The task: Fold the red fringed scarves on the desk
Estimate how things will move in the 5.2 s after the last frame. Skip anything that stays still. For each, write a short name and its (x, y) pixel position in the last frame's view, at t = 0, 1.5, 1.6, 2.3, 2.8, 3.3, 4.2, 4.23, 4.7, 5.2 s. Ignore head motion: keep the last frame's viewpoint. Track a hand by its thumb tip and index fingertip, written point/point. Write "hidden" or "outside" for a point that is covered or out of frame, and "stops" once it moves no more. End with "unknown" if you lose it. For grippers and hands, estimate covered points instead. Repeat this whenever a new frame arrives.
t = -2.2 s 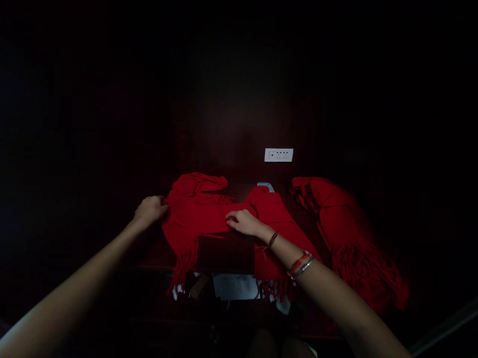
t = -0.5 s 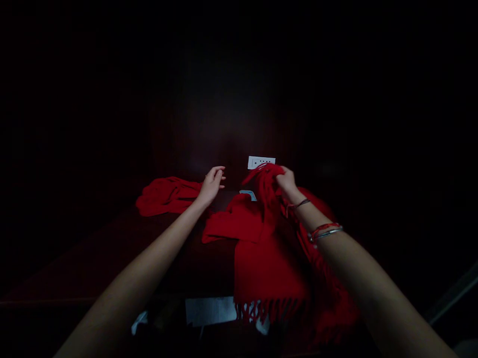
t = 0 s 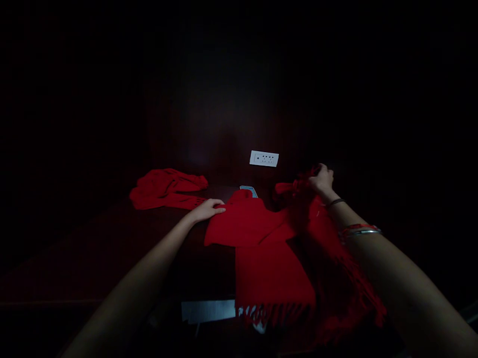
left hand: (227, 209)/(227, 210) (234, 214)/(233, 202) (236, 221)/(234, 205) (231, 206)/(235, 199) (228, 205)/(235, 202) (229, 204)/(233, 202) (233, 206)/(230, 199) (233, 205)/(230, 198) (232, 206)/(234, 200) (233, 193)/(232, 189)

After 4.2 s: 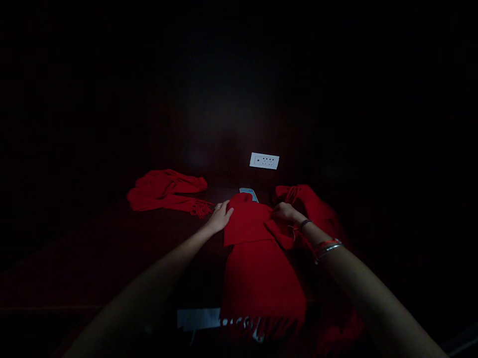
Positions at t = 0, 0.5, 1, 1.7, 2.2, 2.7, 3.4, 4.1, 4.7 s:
red fringed scarf: (252, 231) (259, 225) (257, 229) (240, 228) (234, 223) (232, 223) (232, 228) (230, 225) (229, 231)
left hand: (231, 208)/(229, 201) (231, 209)/(233, 203) (232, 196)/(231, 191) (201, 208)/(201, 205) (201, 193)/(206, 184) (200, 199)/(201, 192) (203, 213)/(206, 210) (207, 211)/(201, 214) (207, 208)/(205, 214)
right hand: (273, 213)/(275, 213) (284, 189)/(287, 189) unknown

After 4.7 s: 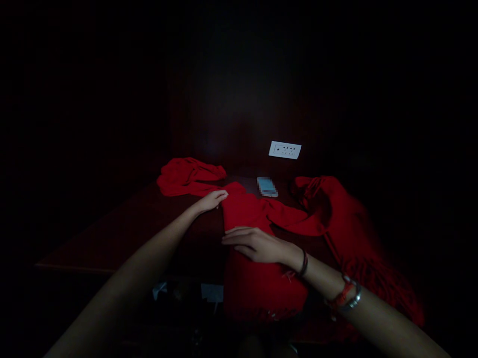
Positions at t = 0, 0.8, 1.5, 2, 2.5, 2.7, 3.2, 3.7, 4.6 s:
red fringed scarf: (252, 219) (254, 228) (262, 230) (254, 231) (253, 226) (249, 228) (249, 227) (246, 227) (251, 226)
left hand: (229, 196)/(227, 201) (245, 211)/(248, 200) (248, 235)/(258, 213) (248, 233)/(249, 204) (244, 228)/(244, 198) (240, 229)/(241, 200) (229, 214)/(228, 190) (228, 235)/(237, 204) (236, 240)/(242, 205)
right hand: (239, 242)/(224, 240) (273, 222)/(269, 220) (291, 232)/(283, 233) (252, 221)/(259, 208) (255, 213)/(258, 199) (248, 222)/(253, 204) (250, 222)/(256, 202) unknown

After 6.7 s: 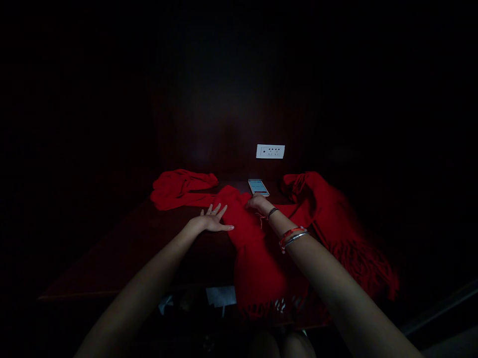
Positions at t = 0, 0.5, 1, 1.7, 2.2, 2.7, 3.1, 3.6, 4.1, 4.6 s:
red fringed scarf: (248, 225) (253, 217) (328, 183) (310, 176) (254, 223) (261, 224) (260, 226) (254, 229) stops
left hand: (235, 229)/(227, 206) (236, 221)/(227, 196) (248, 199)/(245, 189) (249, 146)/(235, 129) (189, 221)/(193, 204) (196, 207)/(195, 206) (210, 227)/(212, 209) (146, 183)/(157, 176) (219, 229)/(231, 216) (232, 217)/(239, 216)
right hand: (245, 210)/(248, 207) (248, 199)/(250, 195) (333, 151)/(335, 144) (329, 150)/(334, 144) (267, 206)/(269, 204) (276, 205)/(277, 202) (263, 208)/(265, 191) unknown

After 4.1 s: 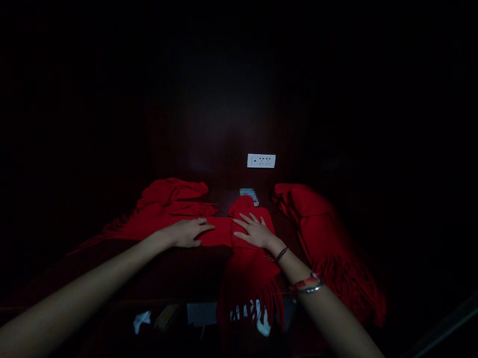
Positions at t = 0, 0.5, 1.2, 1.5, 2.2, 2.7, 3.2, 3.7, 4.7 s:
left hand: (199, 239)/(214, 226) (214, 227)/(222, 226) (220, 246)/(221, 241) (226, 247)/(223, 251) (215, 234)/(215, 219) (212, 223)/(214, 218) (197, 236)/(198, 221) (226, 235)/(231, 226) (233, 229)/(233, 220)
right hand: (235, 235)/(233, 220) (235, 234)/(234, 220) (238, 225)/(234, 215) (239, 260)/(237, 238) (232, 234)/(235, 218) (233, 236)/(236, 220) (236, 239)/(237, 222) unknown

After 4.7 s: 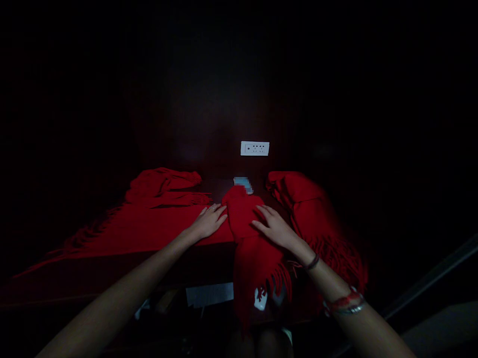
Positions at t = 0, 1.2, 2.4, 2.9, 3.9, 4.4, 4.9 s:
red fringed scarf: (238, 224) (247, 230) (246, 228) (249, 229) (249, 228) (244, 224) (240, 224)
left hand: (229, 216)/(228, 207) (240, 237)/(242, 216) (233, 228)/(244, 213) (235, 229)/(244, 217) (247, 238)/(251, 221) (237, 210)/(241, 201) (237, 213)/(233, 202)
right hand: (254, 224)/(256, 208) (275, 234)/(276, 216) (272, 221)/(272, 211) (274, 235)/(265, 222) (260, 223)/(258, 203) (251, 208)/(255, 196) (240, 212)/(245, 200)

